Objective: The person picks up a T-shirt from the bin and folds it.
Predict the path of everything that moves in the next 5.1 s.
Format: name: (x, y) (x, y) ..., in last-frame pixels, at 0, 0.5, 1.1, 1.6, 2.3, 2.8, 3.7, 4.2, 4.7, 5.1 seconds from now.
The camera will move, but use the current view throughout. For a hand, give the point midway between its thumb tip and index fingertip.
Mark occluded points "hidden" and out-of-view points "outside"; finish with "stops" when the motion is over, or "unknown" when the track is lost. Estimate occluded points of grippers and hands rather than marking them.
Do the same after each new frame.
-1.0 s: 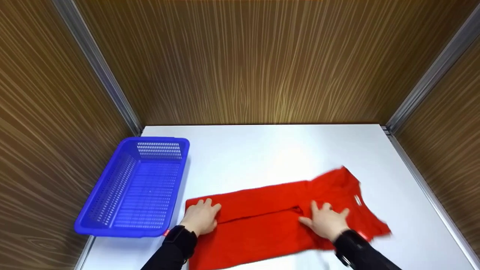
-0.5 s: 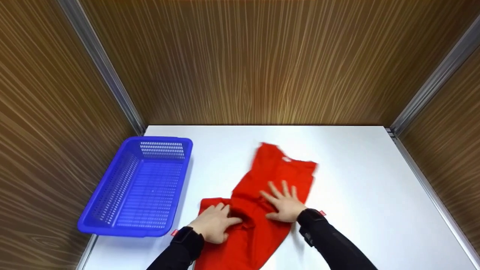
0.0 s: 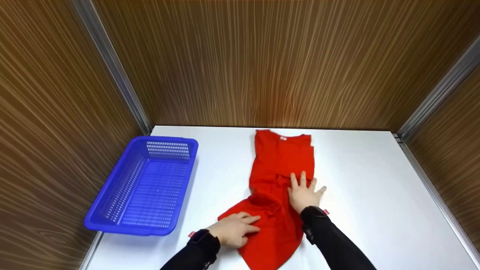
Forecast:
red T-shirt: (276, 197) (283, 194) (289, 196) (290, 189) (290, 194) (289, 192) (289, 188) (288, 186) (288, 188) (288, 191)
left hand: (257, 232) (268, 236) (261, 241) (267, 227) (266, 220) (272, 225) (266, 220) (266, 218) (258, 221) (263, 213)

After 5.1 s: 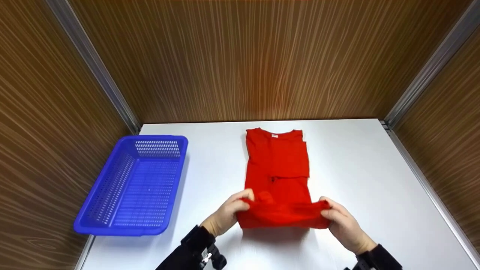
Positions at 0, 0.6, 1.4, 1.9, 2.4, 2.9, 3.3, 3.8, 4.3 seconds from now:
red T-shirt: (279, 183) (279, 180) (279, 178) (277, 177) (277, 176) (275, 193) (275, 212) (275, 208) (273, 212)
left hand: (255, 206) (262, 167) (253, 155) (256, 215) (250, 208) (242, 218) (243, 194) (248, 172) (270, 193)
right hand: (322, 211) (311, 170) (320, 163) (305, 218) (313, 211) (322, 216) (321, 195) (311, 177) (284, 192)

